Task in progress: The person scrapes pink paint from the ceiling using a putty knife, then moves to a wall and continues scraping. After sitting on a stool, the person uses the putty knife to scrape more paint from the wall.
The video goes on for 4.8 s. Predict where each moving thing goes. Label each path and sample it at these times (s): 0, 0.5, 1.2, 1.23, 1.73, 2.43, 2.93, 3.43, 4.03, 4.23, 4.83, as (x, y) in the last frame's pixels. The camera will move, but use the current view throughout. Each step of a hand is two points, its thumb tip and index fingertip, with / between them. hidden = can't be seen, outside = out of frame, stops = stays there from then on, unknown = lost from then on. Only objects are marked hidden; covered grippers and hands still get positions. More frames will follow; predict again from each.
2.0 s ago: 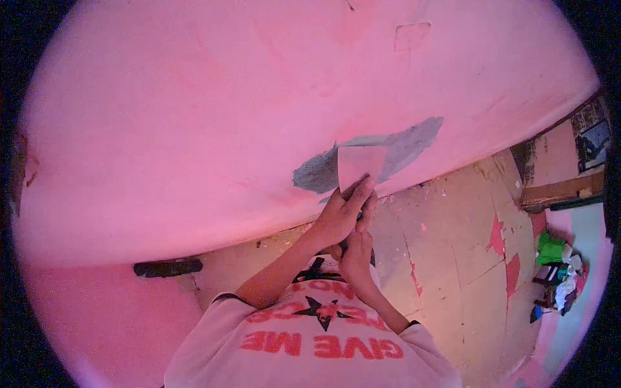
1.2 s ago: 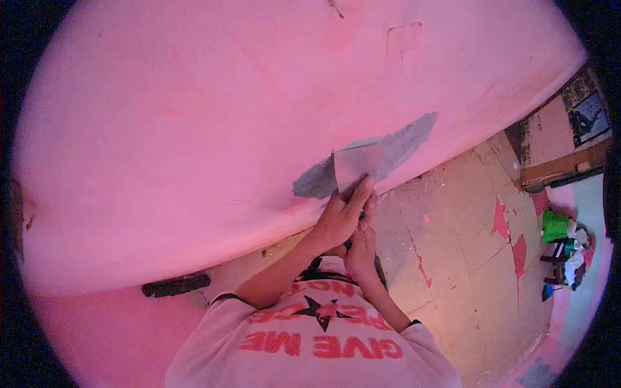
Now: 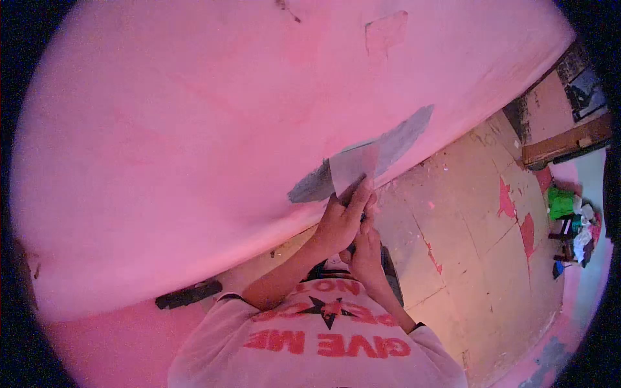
left hand: (369, 183)/(371, 203) (370, 176)/(372, 197) (379, 179)/(380, 196) (378, 180)/(380, 197) (378, 177)/(380, 200) (379, 176)/(381, 195) (377, 169)/(381, 189) (376, 176)/(378, 199) (379, 176)/(380, 199) (371, 179)/(373, 203) (373, 179)/(375, 204)
right hand: (348, 234)/(343, 222) (347, 241)/(352, 212) (365, 226)/(353, 235) (367, 225)/(354, 236) (357, 241)/(356, 225) (359, 235)/(358, 216) (357, 234)/(354, 226) (363, 227)/(356, 213) (362, 228)/(357, 210) (361, 232)/(349, 229) (368, 228)/(356, 238)

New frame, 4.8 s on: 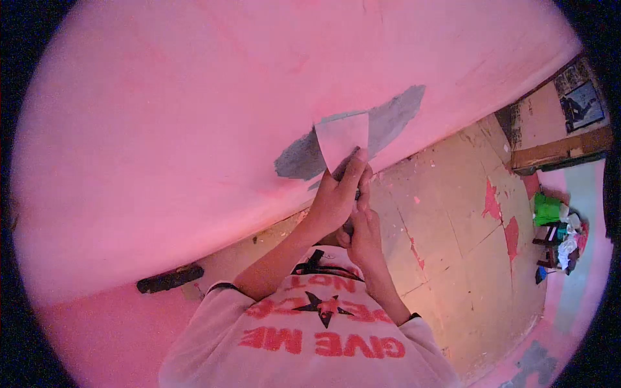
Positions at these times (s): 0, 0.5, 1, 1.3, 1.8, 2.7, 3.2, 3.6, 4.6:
putty knife with wide metal blade: (345, 157) (346, 158) (347, 156) (346, 155) (368, 149) (383, 145) (386, 162) (429, 192) (406, 138)
left hand: (361, 151)/(363, 177) (364, 152)/(363, 178) (363, 153)/(364, 180) (364, 149)/(364, 177) (385, 144)/(382, 173) (402, 139)/(401, 164) (401, 157)/(404, 174) (377, 207)/(371, 202) (412, 141)/(411, 147)
right hand: (354, 204)/(342, 214) (351, 202)/(344, 216) (344, 210)/(343, 187) (354, 203)/(346, 192) (370, 195)/(363, 180) (390, 185)/(383, 197) (401, 194)/(390, 205) (430, 210)/(433, 210) (394, 181)/(415, 154)

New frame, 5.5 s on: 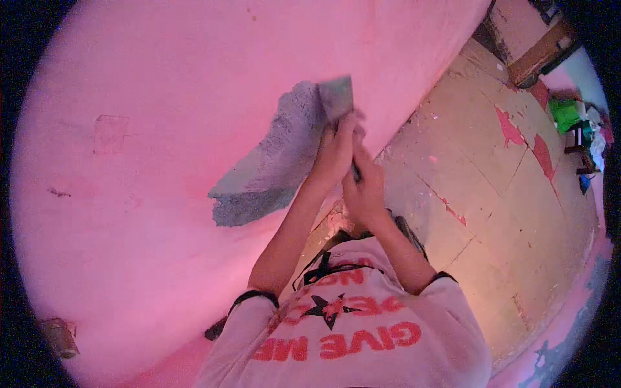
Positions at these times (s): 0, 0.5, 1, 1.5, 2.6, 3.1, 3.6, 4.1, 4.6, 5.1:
putty knife with wide metal blade: (341, 114) (333, 133) (328, 132) (323, 133) (315, 131) (310, 138) (311, 137) (308, 133) (314, 133) (318, 126)
left hand: (349, 115)/(360, 124) (345, 131)/(348, 147) (344, 135)/(346, 149) (338, 133)/(339, 153) (332, 135)/(342, 141) (330, 130)/(342, 135) (332, 129)/(341, 136) (326, 130)/(337, 136) (329, 128)/(342, 135) (326, 121)/(339, 130)
right hand: (340, 171)/(350, 136) (339, 182)/(346, 146) (336, 186)/(343, 150) (335, 188)/(341, 150) (333, 191)/(332, 147) (337, 195)/(332, 153) (339, 194)/(334, 151) (336, 193)/(332, 149) (337, 190)/(334, 144) (335, 183)/(333, 139)

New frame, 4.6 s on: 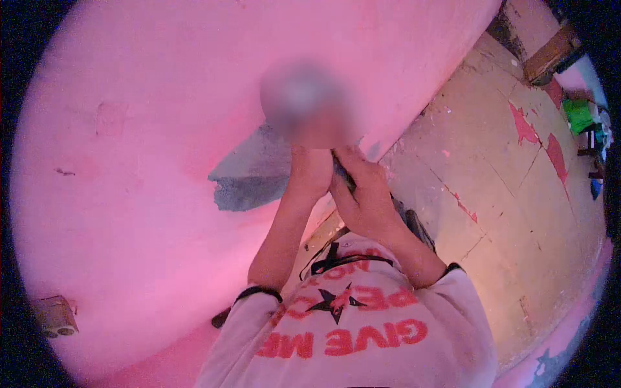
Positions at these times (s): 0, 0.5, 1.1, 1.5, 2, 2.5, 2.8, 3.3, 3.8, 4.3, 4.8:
putty knife with wide metal blade: (312, 116) (316, 109) (333, 168) (272, 260) (237, 347) (244, 363) (224, 355) (225, 362) (237, 354) (340, 314) (435, 297)
left hand: (327, 111)/(342, 119) (324, 104)/(339, 113) (337, 154)/(344, 154) (257, 278)/(264, 253) (225, 360)/(225, 350) (233, 371)/(232, 362) (215, 362)/(215, 355) (219, 366)/(220, 360) (231, 362)/(234, 356) (279, 360)/(278, 353) (313, 352)/(311, 343)
right hand: (335, 174)/(332, 127) (333, 167)/(331, 121) (338, 203)/(354, 151) (280, 272)/(274, 250) (266, 350)/(268, 342) (264, 361)/(263, 357) (241, 354)/(241, 351) (230, 361)/(234, 358) (245, 364)/(248, 361) (347, 321)/(355, 317) (435, 310)/(444, 305)

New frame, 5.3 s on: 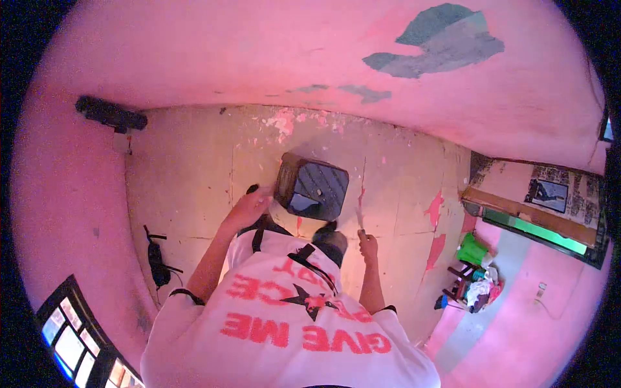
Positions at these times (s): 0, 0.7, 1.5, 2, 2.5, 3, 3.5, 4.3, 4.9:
putty knife with wide metal blade: (360, 223) (400, 142) (352, 98) (363, 106) (355, 98) (355, 96) (363, 99) (369, 98) (375, 92)
left hand: (272, 196)/(270, 188) (380, 160)/(374, 154) (346, 145)/(342, 140) (347, 130)/(343, 121) (358, 96)/(350, 96) (357, 92)/(354, 96) (362, 99)/(357, 99) (371, 99)/(367, 102) (377, 94)/(373, 98)
right hand: (358, 233)/(361, 237) (405, 151)/(402, 152) (355, 106)/(356, 106) (362, 112)/(356, 114) (355, 102)/(345, 108) (354, 99)/(346, 108) (361, 103)/(350, 109) (370, 100)/(365, 105) (376, 93)/(371, 99)

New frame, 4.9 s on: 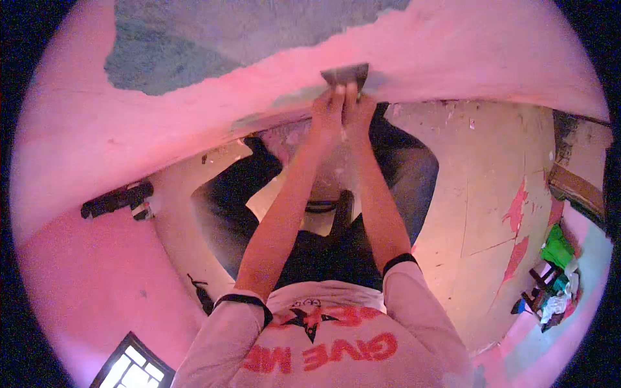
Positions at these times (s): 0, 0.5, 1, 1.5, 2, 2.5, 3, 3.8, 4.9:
putty knife with wide metal blade: (345, 84) (341, 90) (351, 114) (350, 104) (344, 107) (335, 114) (320, 112) (331, 111) (311, 112)
left hand: (342, 91)/(345, 98) (339, 104)/(341, 103) (350, 118)/(350, 116) (354, 103)/(353, 109) (348, 104)/(345, 110) (335, 111)/(328, 119) (319, 111)/(314, 112) (333, 110)/(325, 119) (308, 120)/(301, 124)
right hand: (345, 86)/(349, 99) (342, 94)/(349, 103) (356, 124)/(350, 134) (363, 134)/(356, 140) (362, 131)/(354, 138) (352, 137)/(340, 144) (335, 139)/(323, 149) (342, 139)/(329, 148) (330, 140)/(317, 150)

